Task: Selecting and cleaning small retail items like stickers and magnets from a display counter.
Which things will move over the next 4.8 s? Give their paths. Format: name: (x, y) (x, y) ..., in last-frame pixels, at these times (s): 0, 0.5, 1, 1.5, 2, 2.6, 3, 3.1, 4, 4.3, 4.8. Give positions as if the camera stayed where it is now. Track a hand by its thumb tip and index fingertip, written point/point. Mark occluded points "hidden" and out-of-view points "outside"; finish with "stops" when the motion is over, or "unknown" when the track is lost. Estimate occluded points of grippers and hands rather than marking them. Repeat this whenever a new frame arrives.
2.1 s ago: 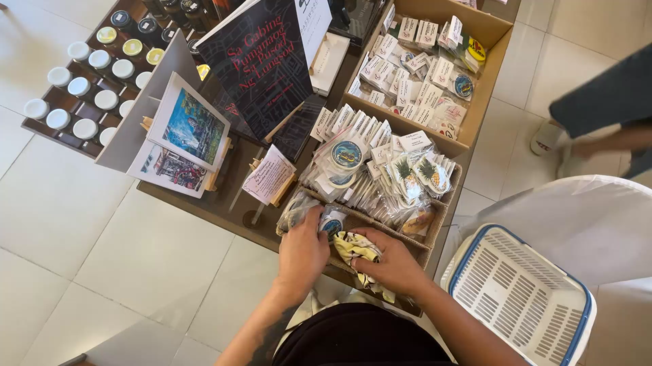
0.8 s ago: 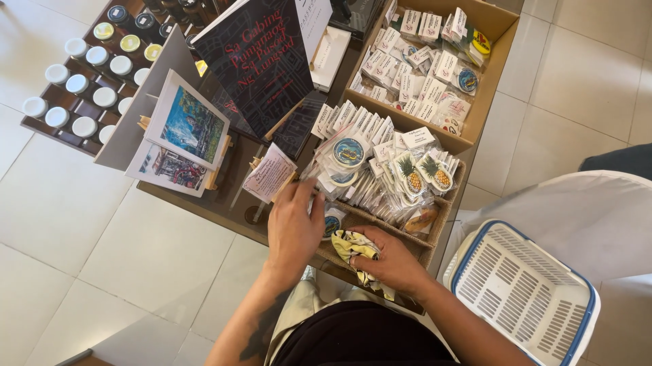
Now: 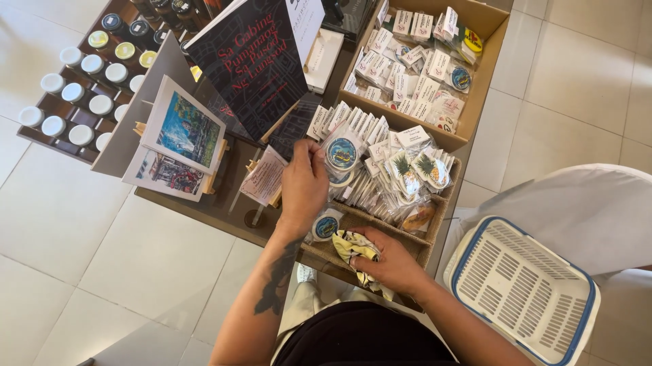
yellow patterned cloth: (356, 250) (361, 252) (372, 241) (370, 237) (375, 245) (354, 249) (351, 251) (350, 251) (349, 249) (354, 246) (363, 243)
round blue magnet in plastic: (342, 154) (331, 191) (338, 221) (338, 228) (328, 223) (330, 224) (331, 227) (329, 225) (323, 214) stops
left hand: (321, 151)/(315, 151) (306, 188)/(306, 186) (320, 221)/(325, 215) (323, 226)/(327, 223) (314, 221)/(316, 217) (323, 234)/(321, 219) (322, 232)/(321, 223) (322, 230)/(321, 223) (318, 207)/(313, 195) (314, 160)/(303, 150) (309, 159)/(307, 160)
right hand: (350, 263)/(346, 235) (355, 259)/(353, 232) (364, 251)/(365, 219) (361, 244)/(366, 211) (369, 256)/(365, 222) (349, 259)/(343, 229) (347, 262)/(340, 231) (346, 262)/(339, 231) (345, 260)/(337, 231) (351, 257)/(342, 229) (358, 255)/(353, 226)

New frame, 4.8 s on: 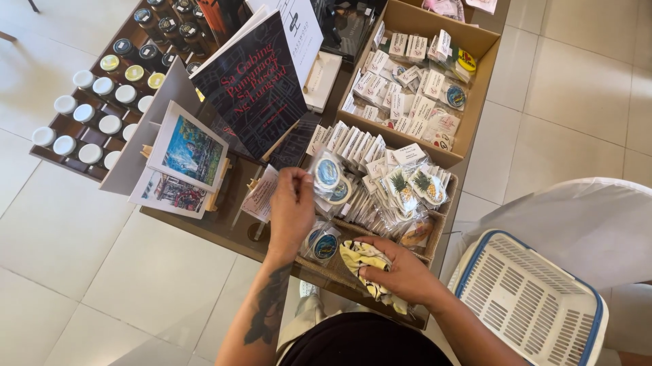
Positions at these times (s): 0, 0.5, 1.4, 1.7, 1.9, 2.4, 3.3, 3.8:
yellow patterned cloth: (365, 261) (367, 259) (354, 232) (367, 251) (359, 260) (356, 260) (352, 263) (349, 265)
round blue magnet in plastic: (327, 173) (326, 183) (336, 218) (334, 236) (335, 239) (337, 241) (333, 249) (333, 249)
left hand: (310, 179)/(308, 179) (318, 188)/(315, 173) (334, 231)/(336, 211) (327, 240)/(324, 225) (333, 252)/(332, 241) (324, 247)/(327, 228) (310, 236)/(308, 234) (304, 230)/(301, 224)
right hand: (360, 273)/(354, 244) (362, 270)/(356, 239) (352, 250)/(350, 215) (363, 265)/(359, 229) (357, 272)/(351, 241) (355, 271)/(349, 243) (352, 275)/(343, 246) (348, 278)/(340, 247)

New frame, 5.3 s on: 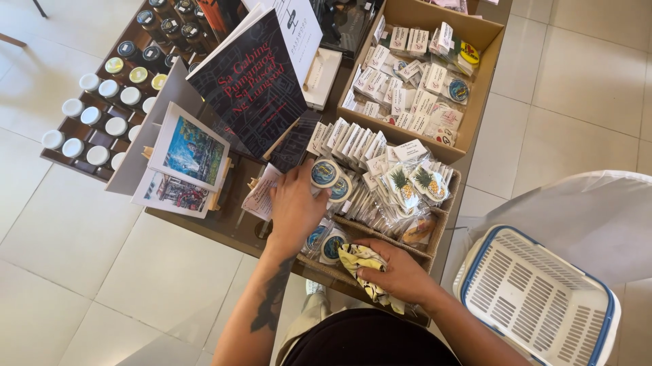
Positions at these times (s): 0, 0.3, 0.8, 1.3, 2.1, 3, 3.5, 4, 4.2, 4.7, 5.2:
yellow patterned cloth: (363, 264) (362, 264) (362, 266) (378, 248) (383, 250) (378, 261) (366, 265) (365, 265) (364, 265) (362, 265) (367, 258)
round blue magnet in plastic: (324, 173) (323, 175) (327, 186) (337, 224) (353, 232) (348, 241) (346, 240) (346, 240) (339, 244) stops
left hand: (327, 193)/(310, 159) (324, 192)/(312, 163) (326, 190)/(318, 170) (339, 232)/(336, 212) (341, 242)/(335, 214) (339, 246)/(334, 238) (335, 254)/(334, 234) (322, 254)/(335, 234) (310, 241)/(308, 215) (304, 240)/(298, 219) (329, 202)/(308, 181)
right hand: (357, 275)/(351, 247) (357, 275)/(352, 247) (357, 275)/(351, 248) (370, 257)/(366, 222) (376, 255)/(371, 224) (372, 266)/(368, 242) (360, 272)/(356, 250) (359, 270)/(355, 249) (357, 270)/(354, 249) (355, 269)/(351, 248) (360, 262)/(358, 241)

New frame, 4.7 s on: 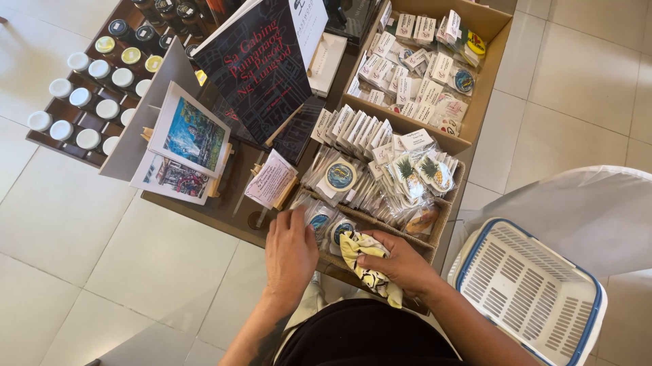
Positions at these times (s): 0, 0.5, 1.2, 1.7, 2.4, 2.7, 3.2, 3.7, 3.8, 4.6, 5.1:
yellow patterned cloth: (365, 255) (371, 249) (375, 247) (370, 229) (373, 257) (370, 258) (371, 259) (370, 257) (371, 257) (433, 248) (461, 208)
round blue magnet in plastic: (340, 176) (340, 176) (339, 179) (345, 222) (351, 232) (352, 234) (355, 237) (351, 185) stops
left hand: (308, 229)/(303, 208) (335, 191)/(314, 169) (329, 179)/(323, 177) (345, 231)/(336, 204) (345, 245)/(344, 218) (340, 246)/(339, 219) (339, 246)/(338, 222) (331, 237)/(327, 218) (333, 237)/(329, 216) (426, 174)/(413, 156) (430, 179)/(416, 156)
right hand: (359, 259)/(354, 238) (364, 252)/(361, 231) (368, 249)/(364, 226) (361, 239)/(366, 206) (369, 267)/(367, 241) (366, 270)/(364, 239) (367, 267)/(366, 241) (366, 266)/(364, 239) (367, 267)/(366, 239) (426, 253)/(417, 228) (456, 204)/(451, 179)

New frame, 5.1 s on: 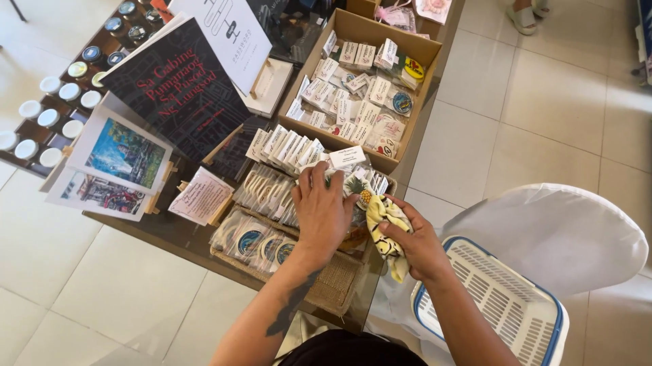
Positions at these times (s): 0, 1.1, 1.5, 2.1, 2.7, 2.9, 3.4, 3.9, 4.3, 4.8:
yellow patterned cloth: (388, 228) (344, 272) (351, 268) (318, 294) stops
pineapple magnet: (362, 193) (306, 231) (295, 224) (298, 214) (317, 213) (316, 221) (319, 227) (323, 229) (322, 228) (332, 222)
cardboard box of souvenirs: (363, 89) (363, 89) (363, 89) (363, 89) (363, 89) (354, 85) (347, 85) (346, 90) stops
left hand: (354, 198)/(339, 176) (293, 239)/(296, 218) (285, 225)/(289, 213) (291, 214)/(289, 202) (313, 208)/(306, 199) (312, 217)/(304, 209) (314, 226)/(304, 215) (316, 224)/(308, 218) (316, 223)/(308, 214) (325, 217)/(320, 208)
right hand: (382, 224)/(384, 199) (332, 275)/(335, 244) (343, 268)/(339, 238) (372, 172)/(368, 161) (359, 159)/(348, 156) (361, 163)/(343, 162) (373, 173)/(354, 169) (357, 179)/(358, 179) (354, 176)/(336, 165) (386, 188)/(366, 175)

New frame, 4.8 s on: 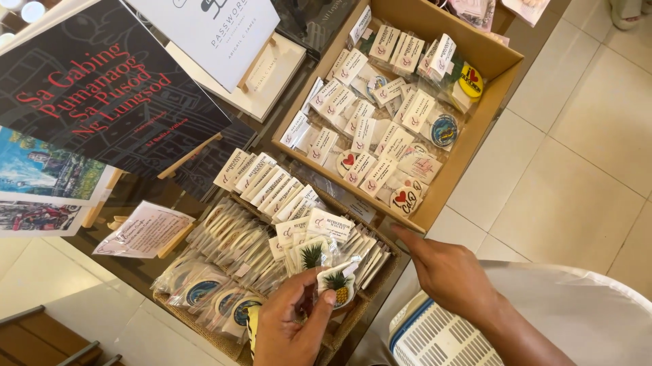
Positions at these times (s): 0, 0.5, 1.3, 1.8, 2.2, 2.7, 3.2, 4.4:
pineapple magnet: (337, 288) (343, 289) (339, 298) (328, 309) (313, 316) (302, 340) (274, 357) outside
clear bag with white label: (363, 212) (365, 208) (384, 223) (402, 228) (409, 227) (386, 290) (305, 311) (281, 328)
left hand: (329, 292)/(326, 268) (333, 293)/(329, 272) (330, 304)/(329, 280) (320, 317)/(321, 293) (302, 319)/(308, 298) (294, 331)/(304, 317) outside/(280, 348) outside/(260, 359)
right hand: (416, 252)/(396, 226) (397, 237)/(372, 214) (396, 235)/(399, 223) (411, 238)/(416, 224) (414, 240)/(426, 235) (417, 298)/(417, 285) (343, 308)/(332, 297) (312, 338)/(316, 298)

